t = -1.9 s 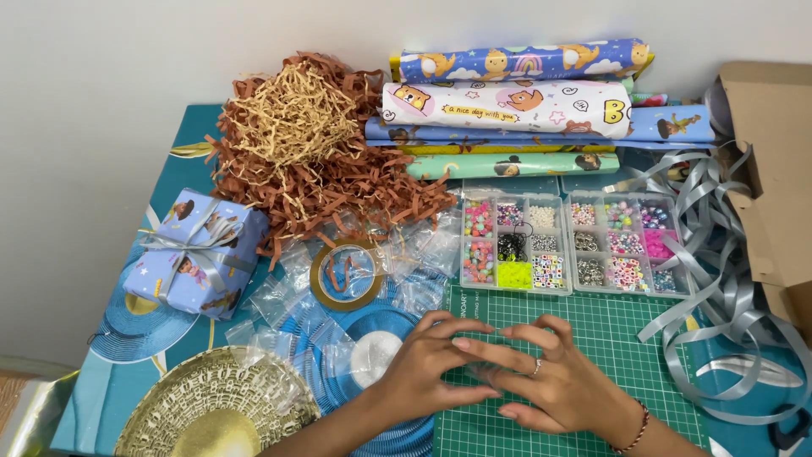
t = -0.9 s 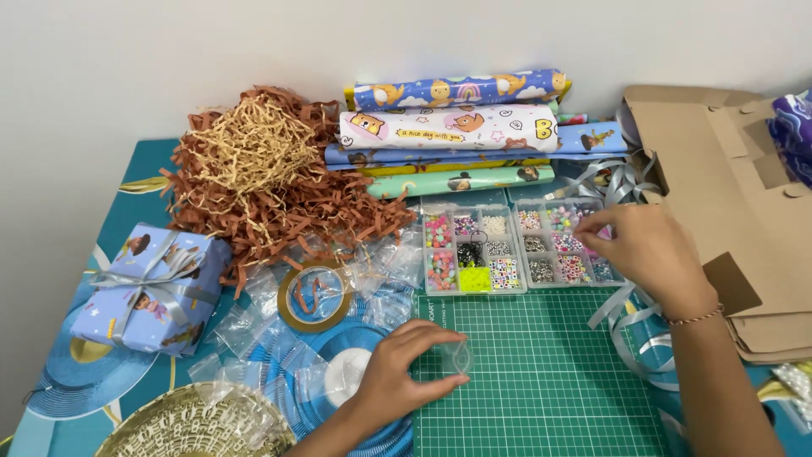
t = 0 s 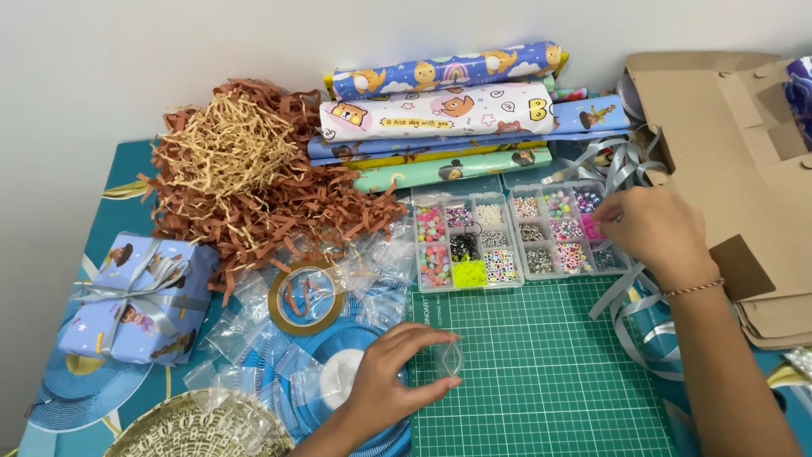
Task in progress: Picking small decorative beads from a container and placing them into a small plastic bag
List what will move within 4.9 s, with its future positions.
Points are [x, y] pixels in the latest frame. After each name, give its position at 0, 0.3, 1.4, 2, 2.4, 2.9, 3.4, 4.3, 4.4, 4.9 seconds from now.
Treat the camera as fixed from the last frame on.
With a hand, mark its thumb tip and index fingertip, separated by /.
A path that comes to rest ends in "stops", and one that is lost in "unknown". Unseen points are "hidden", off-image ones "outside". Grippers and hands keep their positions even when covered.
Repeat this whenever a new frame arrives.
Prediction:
small clear plastic bag: [449, 358] [449, 361] [446, 363] [444, 351] [445, 351] [438, 347] [439, 344] [440, 343] [440, 344] [433, 336]
small pink bead: hidden hidden hidden [435, 294] [444, 344] [442, 349] [439, 345] hidden hidden hidden
left hand: [461, 379]/[455, 339] [460, 382]/[456, 342] [457, 383]/[455, 343] [454, 373]/[445, 331] [455, 371]/[444, 333] [451, 367]/[438, 328] [448, 364]/[442, 324] [451, 363]/[445, 325] [451, 364]/[445, 325] [446, 354]/[438, 317]
right hand: [603, 223]/[595, 225] [523, 236]/[519, 232] [425, 223]/[428, 218] [451, 312]/[437, 300] [449, 355]/[439, 349] [446, 363]/[444, 352] [440, 235]/[435, 224] [420, 228]/[418, 215] [422, 223]/[420, 216] [431, 221]/[428, 221]

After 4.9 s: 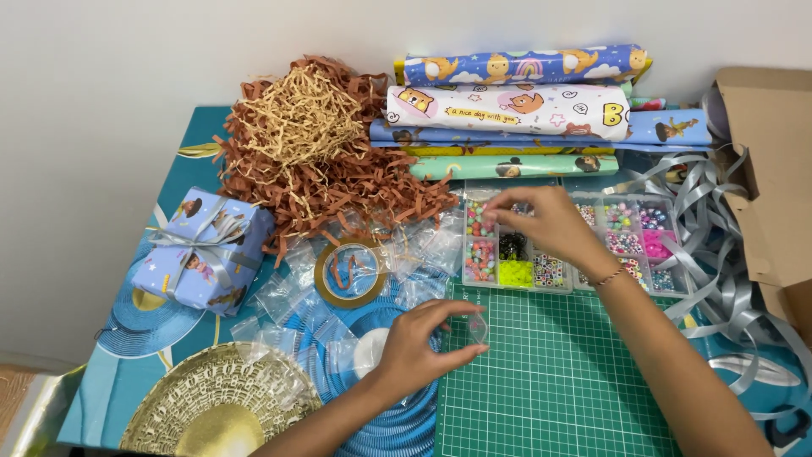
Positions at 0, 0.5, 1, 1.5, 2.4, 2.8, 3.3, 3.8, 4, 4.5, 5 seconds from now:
small clear plastic bag: [475, 329] [453, 303] [455, 304] [463, 310] [465, 312] [470, 329] [459, 332] [461, 319] [461, 316] [464, 315] [477, 365]
left hand: [485, 348]/[482, 310] [464, 316]/[456, 288] [468, 321]/[458, 283] [472, 327]/[465, 294] [475, 330]/[468, 297] [479, 348]/[475, 312] [454, 315]/[476, 315] [468, 323]/[476, 326] [456, 313]/[475, 326] [474, 335]/[480, 320] [473, 373]/[489, 342]
right hand: [485, 215]/[481, 215] [486, 265]/[484, 257] [472, 284]/[468, 285] [494, 211]/[490, 200] [479, 291]/[471, 285] [474, 333]/[470, 327] [468, 336]/[461, 320] [472, 309]/[475, 305] [472, 304]/[476, 298] [475, 303]/[475, 295] [480, 362]/[484, 358]

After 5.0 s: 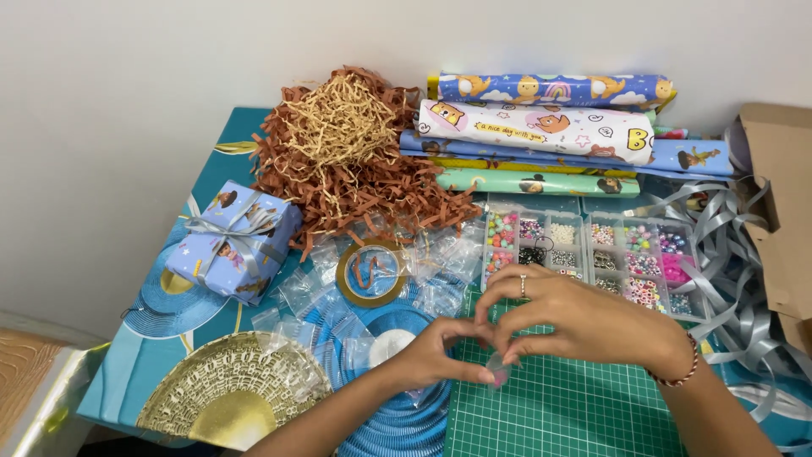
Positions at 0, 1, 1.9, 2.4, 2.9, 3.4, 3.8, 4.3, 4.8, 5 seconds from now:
small clear plastic bag: [497, 368] [502, 357] [501, 352] [498, 344] [497, 342] [487, 322] [488, 333] [488, 328] [489, 327] [487, 322]
left hand: [493, 377]/[509, 349] [502, 377]/[510, 344] [503, 370]/[508, 338] [502, 359]/[505, 330] [503, 359]/[504, 329] [492, 336]/[493, 307] [494, 353]/[493, 319] [480, 330]/[497, 319] [483, 331]/[499, 315] [493, 347]/[506, 328]
right hand: [503, 364]/[507, 361] [523, 222]/[517, 208] [513, 230]/[518, 224] [507, 234]/[505, 228] [507, 238]/[503, 234] [503, 259]/[504, 253] [491, 341]/[484, 321] [497, 315]/[492, 308] stops

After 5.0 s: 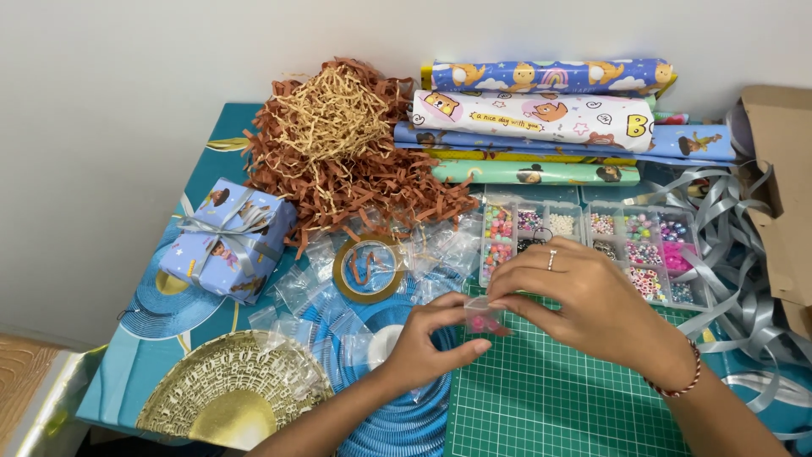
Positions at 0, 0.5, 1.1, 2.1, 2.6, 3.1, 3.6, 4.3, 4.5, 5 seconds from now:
small clear plastic bag: [482, 316] [471, 326] [473, 324] [474, 317] [471, 325] [484, 316] [479, 324] [482, 327] [478, 324] [482, 333]
left hand: [489, 341]/[502, 322] [476, 335]/[480, 329] [482, 339]/[493, 336] [486, 334]/[484, 316] [488, 339]/[487, 334] [498, 366]/[495, 318] [485, 340]/[479, 338] [471, 346]/[488, 324] [484, 343]/[490, 307] [488, 362]/[492, 325]
right hand: [498, 308]/[491, 300] [491, 321]/[487, 312] [493, 319]/[489, 309] [494, 312]/[492, 307] [493, 322]/[488, 316] [499, 312]/[496, 306] [493, 321]/[491, 312] [492, 321]/[491, 316] [490, 323]/[490, 316] [498, 320]/[496, 312]

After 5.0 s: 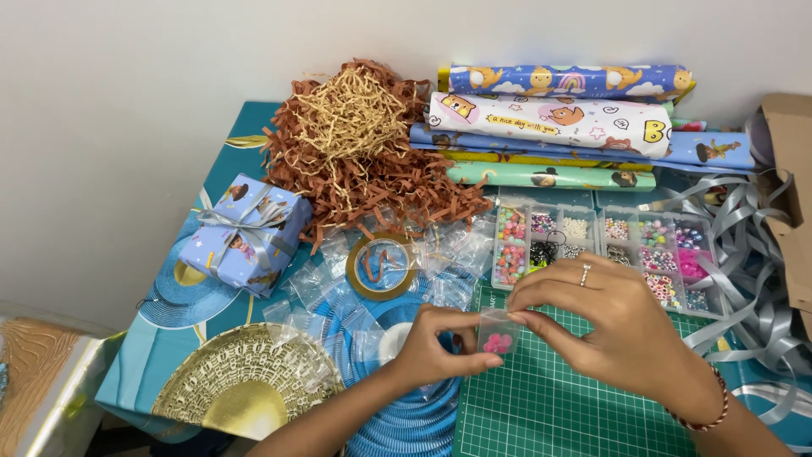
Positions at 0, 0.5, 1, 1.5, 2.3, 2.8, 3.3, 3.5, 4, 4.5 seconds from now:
small clear plastic bag: [496, 333] [491, 331] [494, 336] [498, 376] [497, 355] [499, 356] [501, 355] [503, 357] [499, 364] [502, 357]
left hand: [501, 361]/[505, 326] [497, 343]/[499, 336] [486, 341]/[501, 320] [491, 390]/[507, 359] [500, 385]/[494, 351] [502, 387]/[504, 350] [504, 387]/[512, 349] [506, 386]/[505, 354] [509, 385]/[490, 363] [510, 384]/[501, 354]
right hand: [514, 319]/[511, 311] [502, 324]/[502, 317] [507, 327]/[503, 321] [505, 367]/[501, 370] [519, 235]/[520, 233] [518, 242]/[525, 236] [528, 223]/[520, 216] [555, 202]/[547, 195] [630, 207]/[623, 215] [666, 232]/[658, 232]

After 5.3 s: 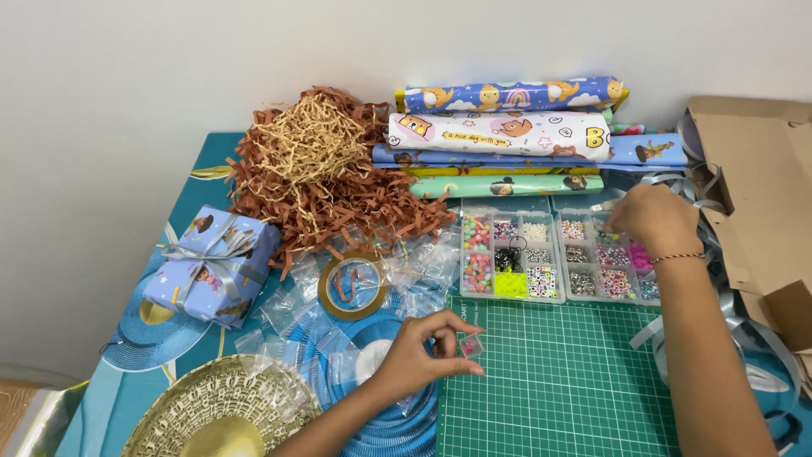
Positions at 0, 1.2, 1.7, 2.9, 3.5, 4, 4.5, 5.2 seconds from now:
small clear plastic bag: [471, 345] [469, 346] [473, 334] [472, 351] [467, 346] [468, 342] [458, 341] [436, 354]
left hand: [482, 370]/[473, 340] [477, 367]/[473, 336] [473, 346]/[482, 335] [465, 331]/[468, 334] [466, 332]/[464, 339] [463, 327]/[464, 337] [454, 319]/[453, 333] [421, 279]/[420, 302]
right hand: [623, 221]/[606, 231] [471, 344]/[471, 355] [478, 328]/[475, 326] [473, 342]/[464, 312] [476, 339]/[460, 308] [479, 334]/[463, 306] [464, 325]/[462, 325] [456, 341]/[461, 329]

